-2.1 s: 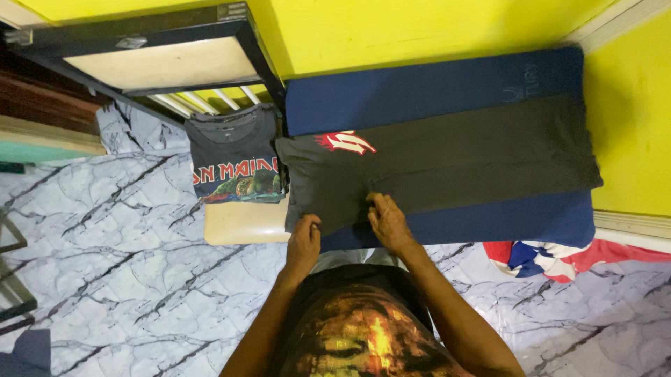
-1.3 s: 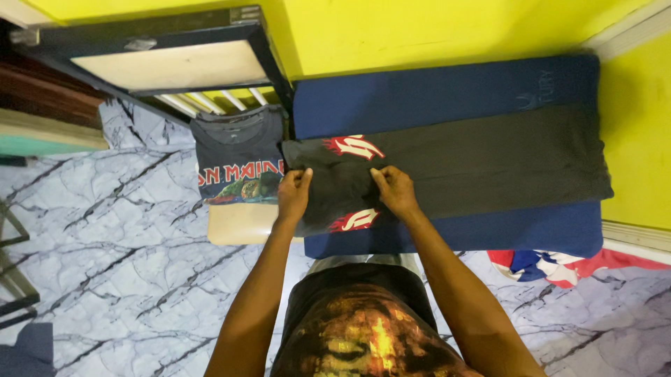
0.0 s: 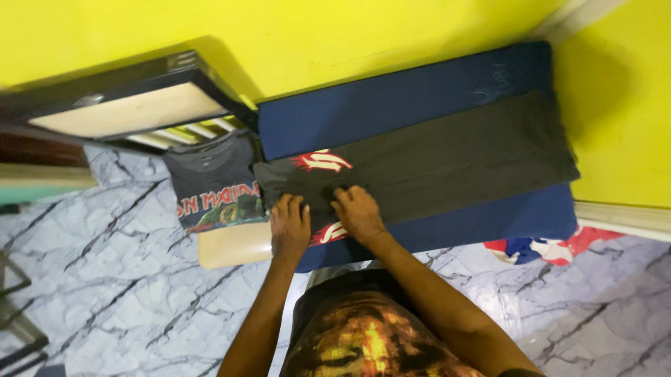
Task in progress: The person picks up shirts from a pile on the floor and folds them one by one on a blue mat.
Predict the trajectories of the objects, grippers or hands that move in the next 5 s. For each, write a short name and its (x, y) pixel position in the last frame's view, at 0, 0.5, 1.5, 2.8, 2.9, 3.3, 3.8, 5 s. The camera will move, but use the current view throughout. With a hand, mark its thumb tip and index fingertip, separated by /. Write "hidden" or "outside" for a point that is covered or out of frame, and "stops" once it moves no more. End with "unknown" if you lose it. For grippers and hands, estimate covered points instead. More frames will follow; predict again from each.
dark gray Hatebreed T-shirt with red flames: (415, 168) (413, 177) (417, 172) (377, 184) stops
left hand: (304, 208)/(295, 198) (319, 214)/(306, 202) (396, 206)/(384, 192) (411, 179)/(388, 171) (408, 185)/(386, 177) (410, 142)/(390, 151) (386, 147)/(385, 152) (428, 186)/(411, 160)
right hand: (334, 203)/(340, 194) (435, 174)/(446, 164) (545, 148)/(555, 149) (477, 190)/(479, 172) (471, 192)/(475, 170) (472, 153)/(474, 138) (452, 121)/(450, 112) (451, 172)/(470, 150)

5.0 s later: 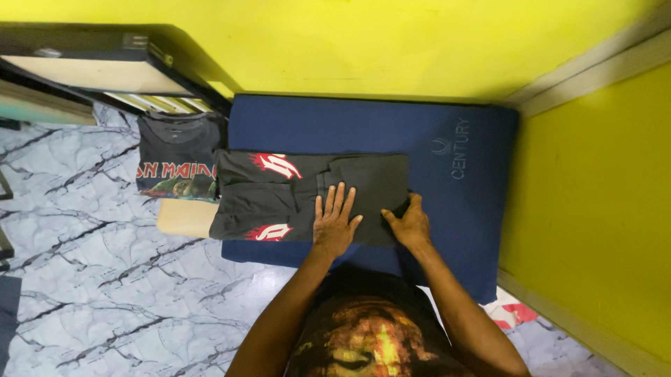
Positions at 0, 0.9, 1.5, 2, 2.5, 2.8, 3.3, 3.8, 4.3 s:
dark gray Hatebreed T-shirt with red flames: (312, 198) (303, 201) (301, 200) (298, 204) (305, 198) (308, 196) stops
left hand: (361, 217)/(351, 189) (339, 189)/(326, 187) (334, 203)/(319, 181) (351, 215)/(346, 182) (353, 236)/(343, 171) (349, 189)/(337, 157) (344, 157)/(342, 156) (346, 156)/(344, 148) (396, 185)/(407, 161)
right hand: (383, 211)/(410, 196) (379, 209)/(399, 199) (378, 209)/(405, 202) (368, 200)/(397, 179) (361, 173)/(385, 148) (374, 179)/(397, 155) (334, 242)/(331, 230) (324, 250)/(330, 230) (361, 219)/(389, 197)

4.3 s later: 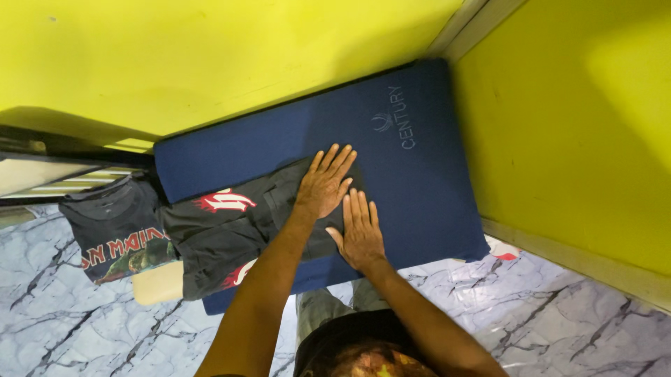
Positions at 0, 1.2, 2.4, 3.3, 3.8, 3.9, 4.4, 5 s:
dark gray Hatebreed T-shirt with red flames: (267, 227) (268, 219) (270, 219) (267, 220) (251, 233) (233, 240) (216, 248) (208, 248)
left hand: (351, 180)/(353, 151) (348, 181)/(343, 158) (353, 140)/(341, 132) (350, 143)/(339, 125) (332, 193)/(320, 189) (315, 197)/(303, 195) (159, 247)/(160, 236) (165, 251)/(162, 251)
right hand: (328, 228)/(348, 196) (341, 223)/(356, 193) (342, 232)/(358, 200) (351, 227)/(377, 196) (331, 215)/(330, 201) (301, 243)/(295, 226) (256, 297)/(254, 258) (234, 238)/(258, 208)

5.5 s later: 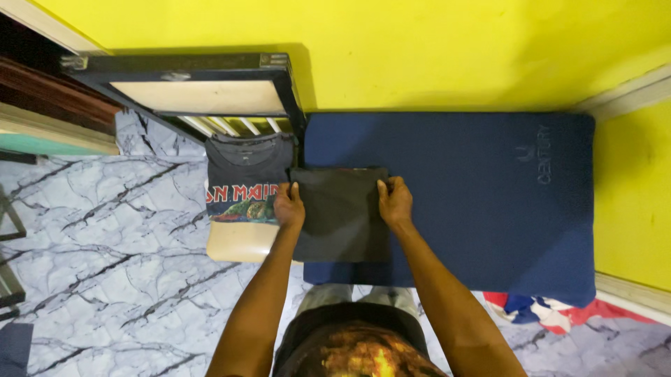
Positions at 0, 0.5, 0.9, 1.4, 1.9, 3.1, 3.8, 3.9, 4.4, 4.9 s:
dark gray Hatebreed T-shirt with red flames: (340, 214) (337, 213) (364, 200) (425, 157) (406, 199) (408, 209) (415, 205) (414, 204) (414, 203) (414, 196)
left hand: (296, 182)/(291, 183) (304, 210)/(285, 206) (347, 204)/(353, 201) (350, 146)/(389, 152) (364, 235)/(364, 231) (357, 239)/(353, 244) (391, 247)/(386, 216) (392, 249)/(384, 216) (399, 232)/(376, 180) (392, 213)/(360, 160)
right hand: (379, 181)/(388, 182) (361, 219)/(363, 214) (384, 212)/(379, 202) (419, 209)/(402, 183) (426, 240)/(457, 225) (446, 239)/(445, 240) (389, 242)/(405, 210) (395, 241)/(406, 210) (411, 216)/(431, 187) (420, 191)/(459, 167)

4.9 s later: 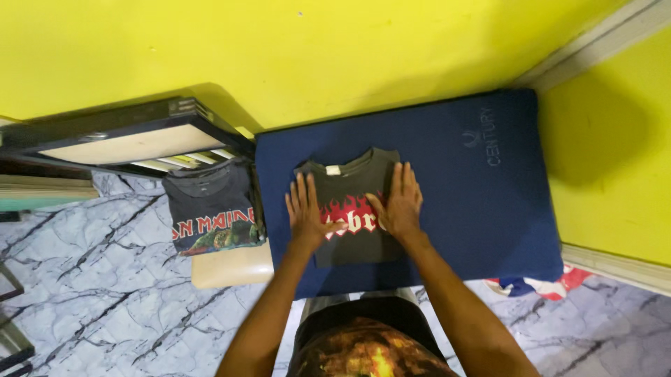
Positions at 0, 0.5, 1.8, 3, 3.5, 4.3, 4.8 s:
dark gray Hatebreed T-shirt with red flames: (352, 209) (351, 212) (187, 211) (164, 206) (206, 254) hidden hidden
left hand: (345, 223)/(304, 177) (330, 214)/(318, 217) (176, 226)/(163, 221) (201, 215)/(168, 198) (332, 327)/(328, 299) outside outside
right hand: (369, 197)/(402, 166) (383, 203)/(390, 202) (241, 208)/(253, 187) (203, 228)/(215, 190) (350, 337)/(369, 316) outside outside

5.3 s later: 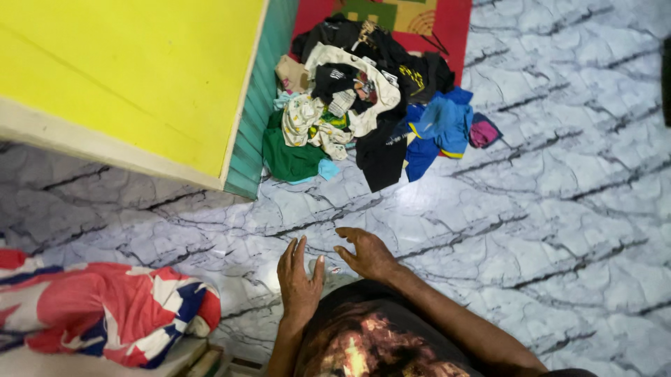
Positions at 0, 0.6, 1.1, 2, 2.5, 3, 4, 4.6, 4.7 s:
left hand: (321, 259)/(302, 238) (334, 213)/(323, 190) (364, 127)/(354, 109) (370, 68)/(361, 52) (370, 69)/(364, 54) (381, 69)/(374, 61) (355, 92)/(350, 98) (344, 95)/(345, 107) (342, 96)/(342, 107)
right hand: (336, 250)/(339, 231) (352, 217)/(356, 203) (370, 128)/(369, 122) (378, 74)/(379, 70) (385, 69)/(387, 69) (399, 89)/(397, 88) (356, 92)/(356, 92) (354, 102)/(352, 101) (352, 107)/(348, 109)

